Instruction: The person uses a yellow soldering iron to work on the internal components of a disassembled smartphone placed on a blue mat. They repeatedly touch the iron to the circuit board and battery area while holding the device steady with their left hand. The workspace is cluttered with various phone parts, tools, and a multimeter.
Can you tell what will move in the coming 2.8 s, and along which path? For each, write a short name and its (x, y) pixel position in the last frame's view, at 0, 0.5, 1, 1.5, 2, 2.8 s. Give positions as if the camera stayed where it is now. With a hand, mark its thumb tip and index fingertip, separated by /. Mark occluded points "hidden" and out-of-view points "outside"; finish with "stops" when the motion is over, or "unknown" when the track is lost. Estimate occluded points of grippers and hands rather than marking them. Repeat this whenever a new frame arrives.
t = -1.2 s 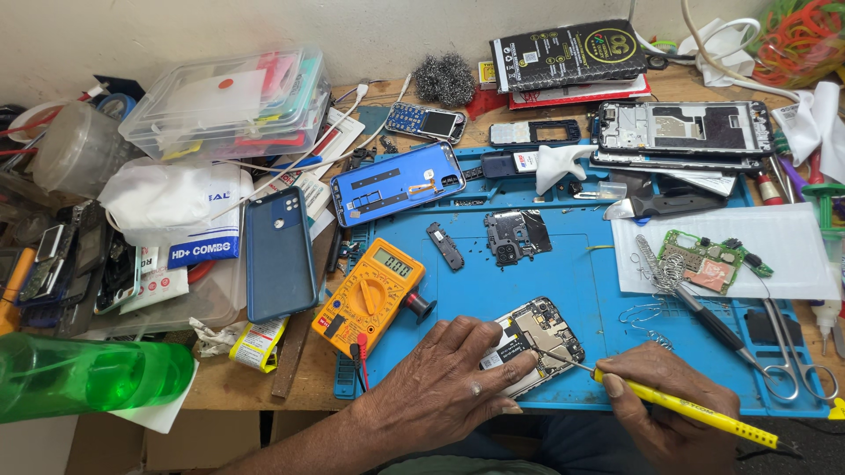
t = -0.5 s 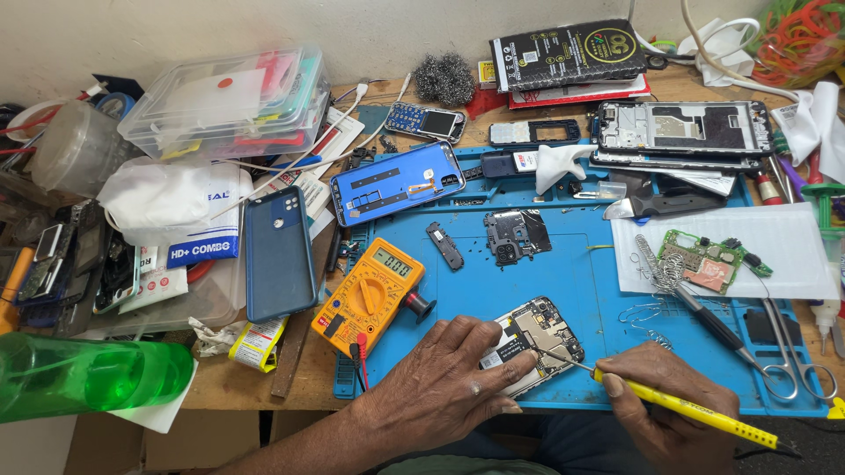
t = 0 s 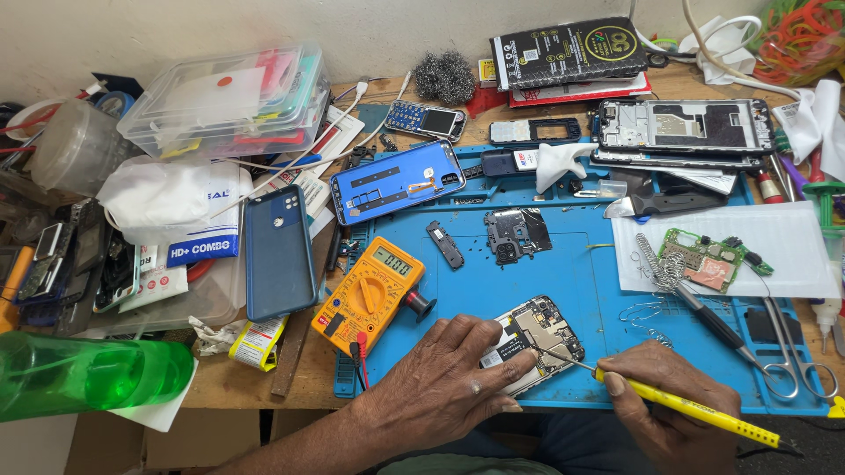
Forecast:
yellow-handled soldering iron: (681, 405) (680, 402) (678, 400) (681, 401) (680, 400) (718, 384)
left hand: (511, 414)/(533, 360) (512, 415)/(532, 358) (513, 414)/(530, 357) (511, 413)/(530, 358) (512, 414)/(530, 355) (496, 324)/(506, 308)
right hand: (612, 374)/(609, 361) (613, 373)/(610, 359) (611, 372)/(609, 357) (613, 372)/(610, 358) (612, 371)/(609, 357) (672, 350)/(668, 326)

